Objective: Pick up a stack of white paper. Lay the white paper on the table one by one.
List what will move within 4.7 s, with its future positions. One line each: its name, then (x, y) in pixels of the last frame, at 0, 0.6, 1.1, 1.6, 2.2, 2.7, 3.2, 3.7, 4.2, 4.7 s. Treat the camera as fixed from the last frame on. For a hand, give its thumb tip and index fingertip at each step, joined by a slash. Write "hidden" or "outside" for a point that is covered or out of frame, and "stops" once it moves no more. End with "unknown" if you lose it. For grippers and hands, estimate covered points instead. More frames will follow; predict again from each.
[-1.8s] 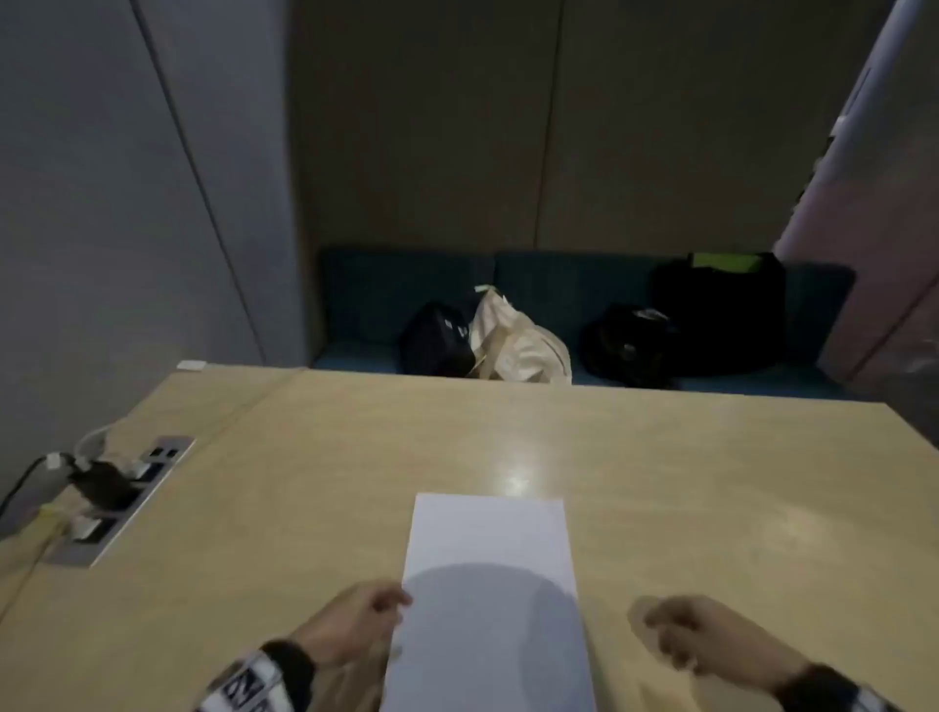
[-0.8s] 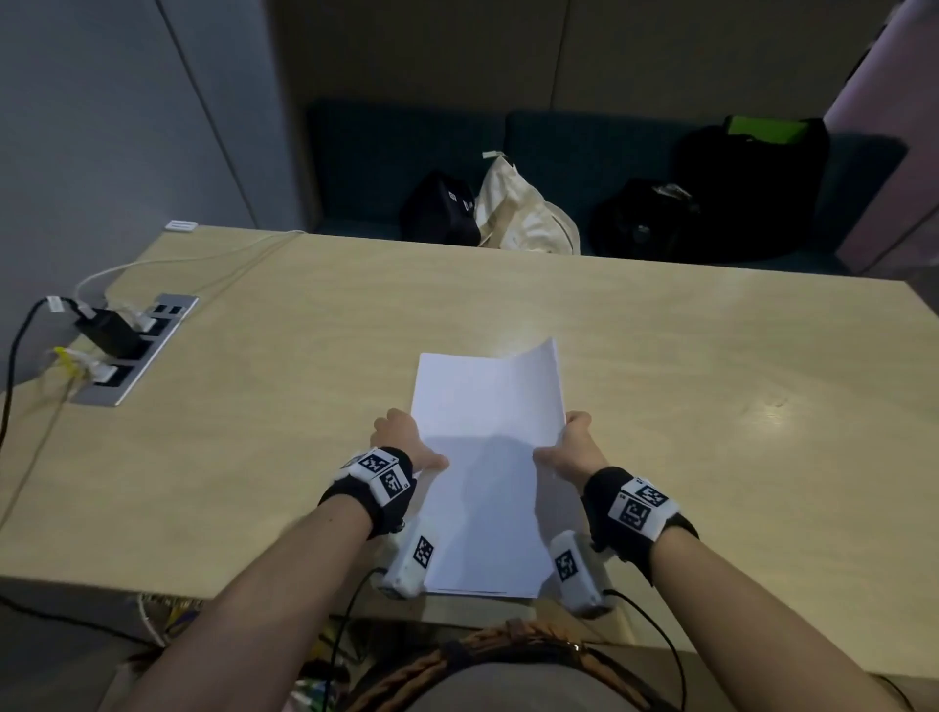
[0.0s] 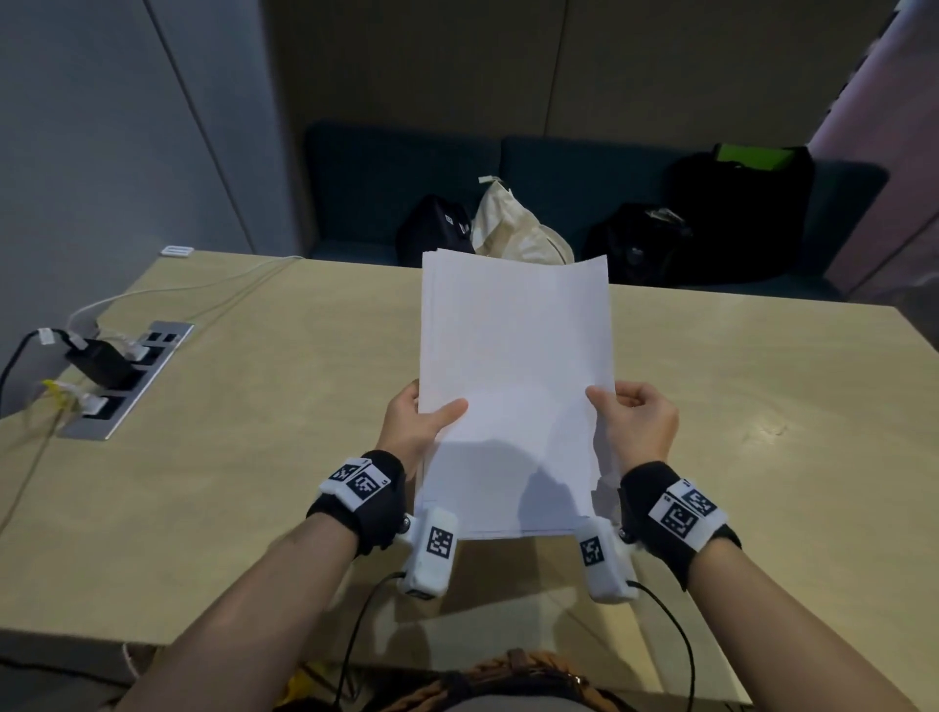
stack of white paper: (515, 396) (518, 402) (652, 398) (752, 394) (770, 402) (785, 404) (768, 408) (773, 407) (772, 382) (741, 387)
white paper sheet: hidden (590, 382) (784, 378) (860, 404) (881, 378) (893, 376) (903, 369) stops
left hand: (463, 401)/(455, 384) (484, 389)/(486, 381) (601, 383)/(596, 375) (704, 383)/(686, 374) (724, 390)/(709, 381) (733, 394)/(733, 387) (723, 398)/(711, 389) (728, 396)/(709, 388) (728, 373)/(708, 370) (702, 376)/(686, 371)
right hand: (593, 383)/(606, 383) (665, 380)/(667, 378) (899, 383)/(883, 383) outside (842, 423)/(846, 394) (854, 416)/(861, 388) (863, 409)/(871, 382) (863, 408)/(873, 385) (828, 394)/(844, 382) (829, 364)/(861, 383)

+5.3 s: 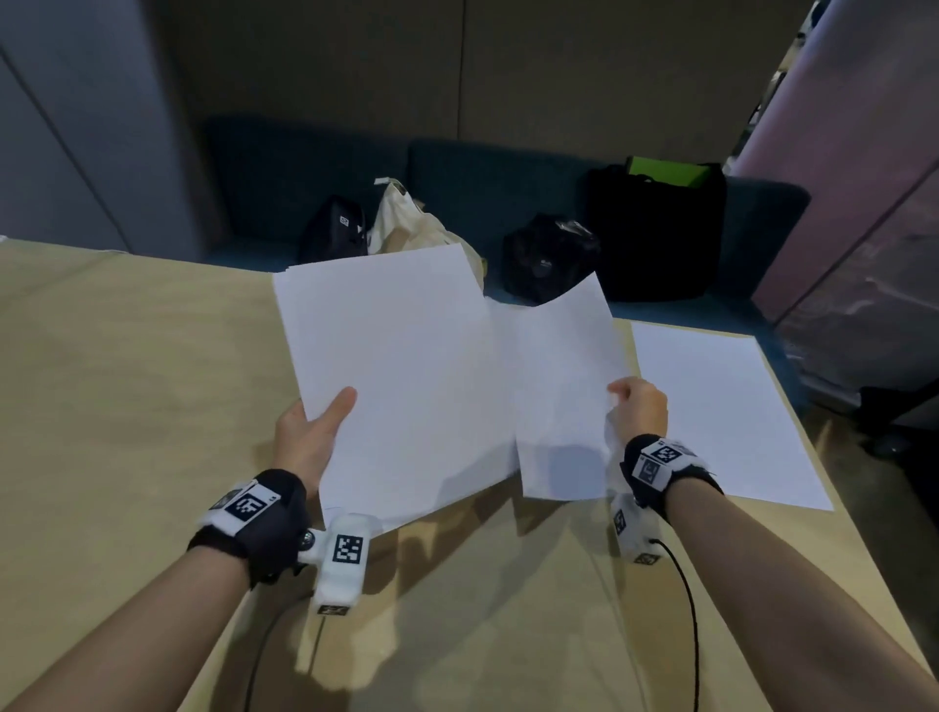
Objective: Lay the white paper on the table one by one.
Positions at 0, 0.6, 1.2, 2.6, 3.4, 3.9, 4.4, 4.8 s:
stack of white paper: (399, 382) (394, 401) (393, 418) (400, 427) (395, 410) (317, 396) (217, 374) (177, 370)
white paper sheet: hidden hidden hidden hidden hidden (364, 372) (397, 336) (395, 375)
left hand: (352, 387)/(347, 384) (345, 401)/(343, 398) (341, 416)/(340, 409) (350, 423)/(351, 421) (341, 410)/(341, 405) (260, 388)/(261, 382) (164, 370)/(173, 366) (115, 365)/(125, 360)
right hand: (635, 408)/(612, 392) (532, 459)/(534, 434) (522, 436)/(540, 405) (525, 442)/(541, 407) (475, 416)/(491, 413) (437, 375)/(449, 383) (465, 359)/(475, 338) (407, 392)/(450, 383)

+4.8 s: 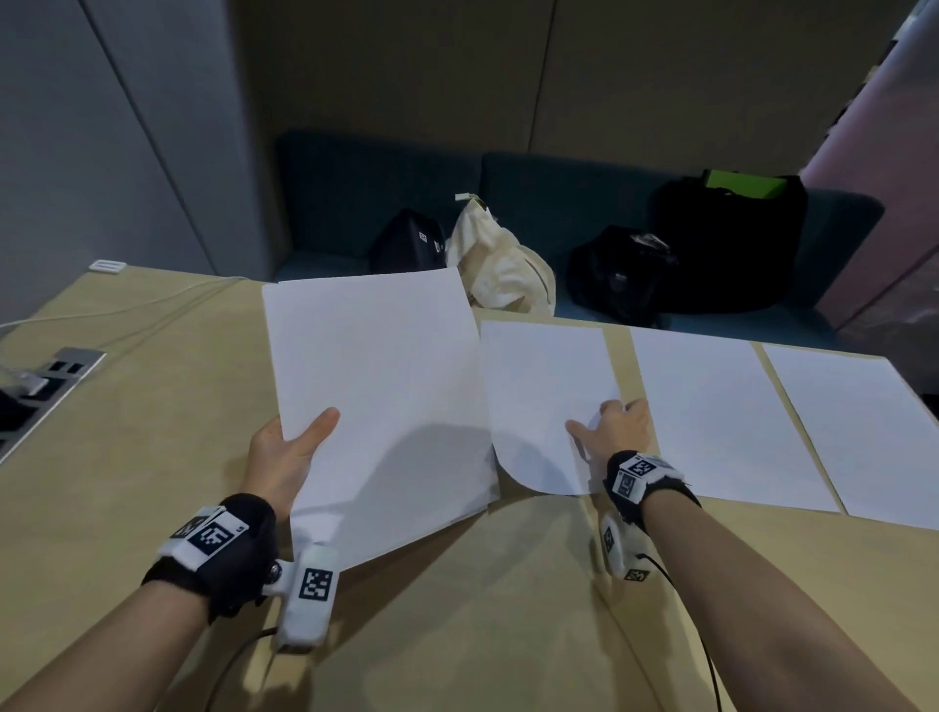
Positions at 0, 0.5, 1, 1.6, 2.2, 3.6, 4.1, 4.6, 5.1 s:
stack of white paper: (381, 411) (375, 406) (374, 416) (377, 421) (373, 421) (187, 393) (212, 391) (227, 401) (232, 410)
white paper sheet: (550, 404) (563, 400) stops
left hand: (334, 409)/(328, 401) (325, 405)/(322, 398) (322, 415)/(322, 407) (325, 418)/(325, 409) (323, 416)/(323, 408) (135, 414)/(139, 409) (161, 407)/(163, 399) (173, 416)/(175, 408) (178, 421)/(180, 416)
right hand: (570, 422)/(607, 412) (511, 455)/(519, 422) (515, 454)/(516, 419) (515, 454)/(518, 419) (519, 432)/(527, 403) (501, 377)/(506, 368) (446, 399)/(460, 385) (389, 428)/(387, 415) (394, 443)/(396, 409)

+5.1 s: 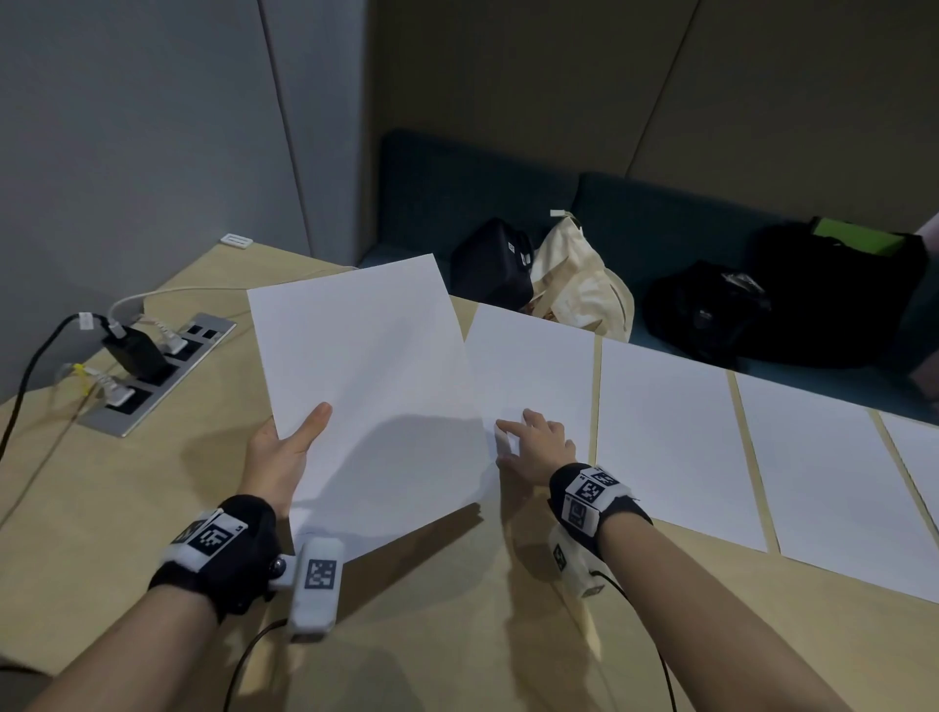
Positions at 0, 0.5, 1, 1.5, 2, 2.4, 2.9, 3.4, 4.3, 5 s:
stack of white paper: (371, 401) (377, 403) (380, 406) (388, 400) (402, 421) (341, 388) (211, 329) (225, 358) (244, 380) (240, 384)
white paper sheet: hidden hidden hidden hidden (368, 421) (296, 326) (330, 340) (322, 328) (324, 302) (321, 306)
left hand: (327, 405)/(325, 399) (332, 407)/(331, 399) (334, 407)/(331, 395) (343, 403)/(339, 394) (344, 397)/(339, 388) (294, 377)/(294, 364) (154, 310)/(172, 314) (181, 406)/(175, 394) (195, 415)/(190, 405) (189, 420)/(184, 407)
right hand: (498, 454)/(499, 420) (496, 454)/(499, 421) (495, 454)/(496, 422) (484, 403)/(482, 423) (488, 388)/(498, 394) (496, 341)/(494, 348) (469, 357)/(456, 347) (405, 406)/(425, 391) (380, 415)/(375, 394) (398, 417)/(384, 400)

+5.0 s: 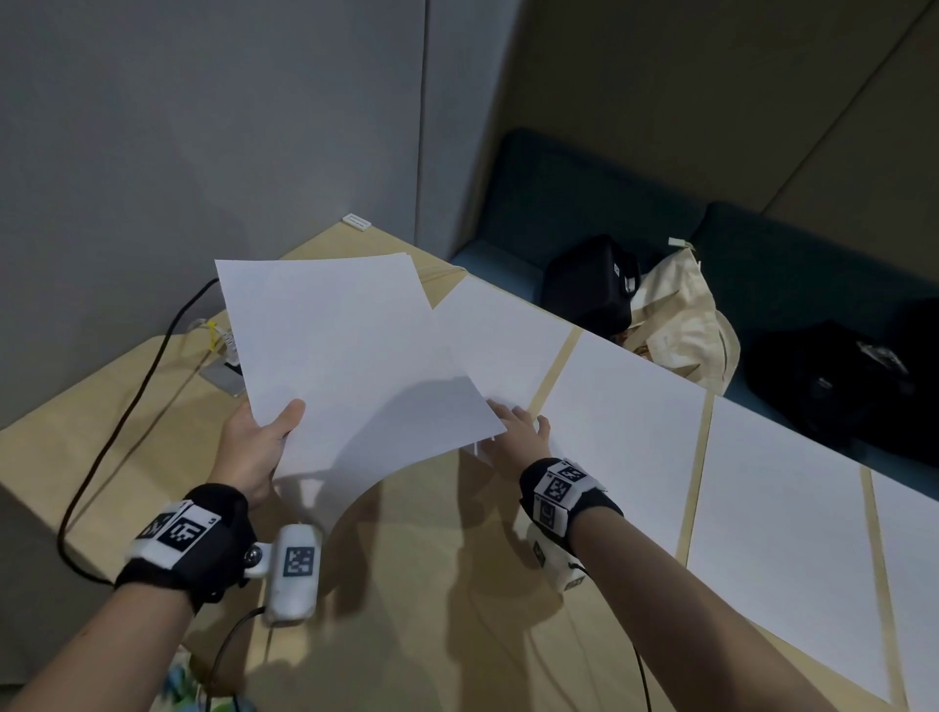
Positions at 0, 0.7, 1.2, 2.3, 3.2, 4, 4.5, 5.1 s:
stack of white paper: (349, 374) (354, 378) (370, 383) (519, 457) (564, 484) (602, 515) (615, 524) (614, 530)
white paper sheet: (493, 348) (495, 350) outside stops
white paper sheet: hidden hidden hidden (410, 403) (358, 517) (340, 518) stops
left hand: (301, 401)/(296, 386) (303, 406)/(298, 390) (313, 408)/(311, 394) (397, 439)/(401, 457) (380, 518)/(366, 463) (368, 594)/(368, 498) (361, 589)/(364, 494) (361, 596)/(368, 497)
right hand: (487, 436)/(474, 414) (484, 437)/(473, 411) (502, 381)/(484, 390) (609, 490)/(609, 512) (633, 538)/(628, 525) (676, 574)/(676, 560) (689, 595)/(687, 573) (686, 599)/(681, 580)

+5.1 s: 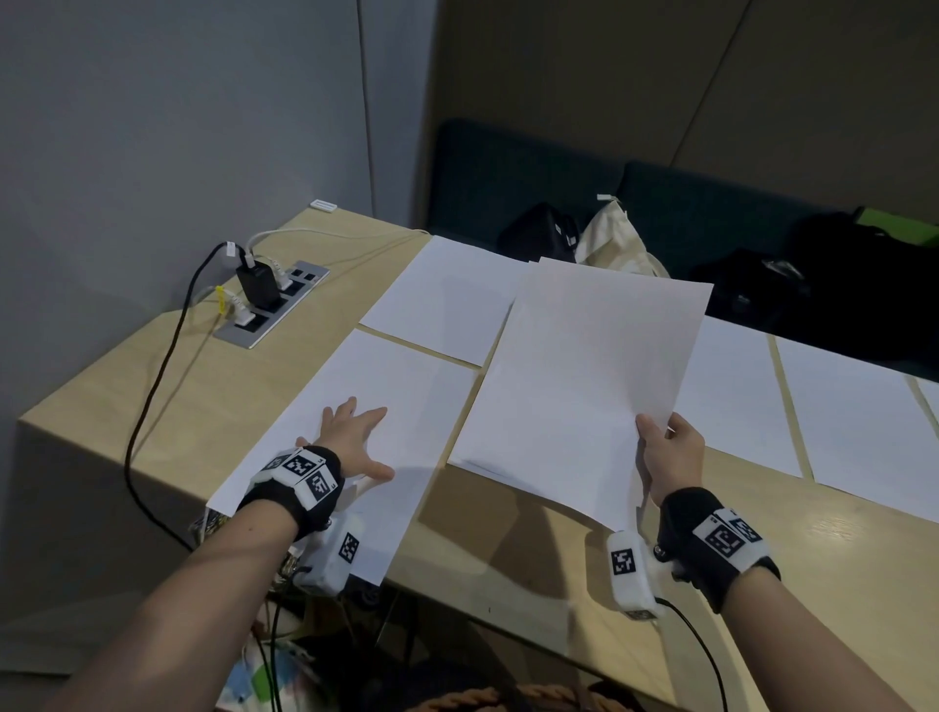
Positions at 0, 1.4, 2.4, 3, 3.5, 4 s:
stack of white paper: (582, 386) (696, 407) (771, 463) (777, 469) (766, 465) (762, 464)
white paper sheet: (357, 440) (339, 432) stops
white paper sheet: hidden (571, 437) (545, 513) (534, 504) (536, 505) (542, 510)
left hand: (392, 474)/(382, 406) (524, 410)/(503, 405) (601, 543)/(565, 467) (578, 540)/(551, 461) (582, 543)/(556, 463) (604, 506)/(566, 450)
right hand: (642, 418)/(637, 410) (740, 445)/(730, 439) (840, 512)/(832, 499) (849, 522)/(839, 505) (841, 515)/(829, 499) (838, 514)/(825, 499)

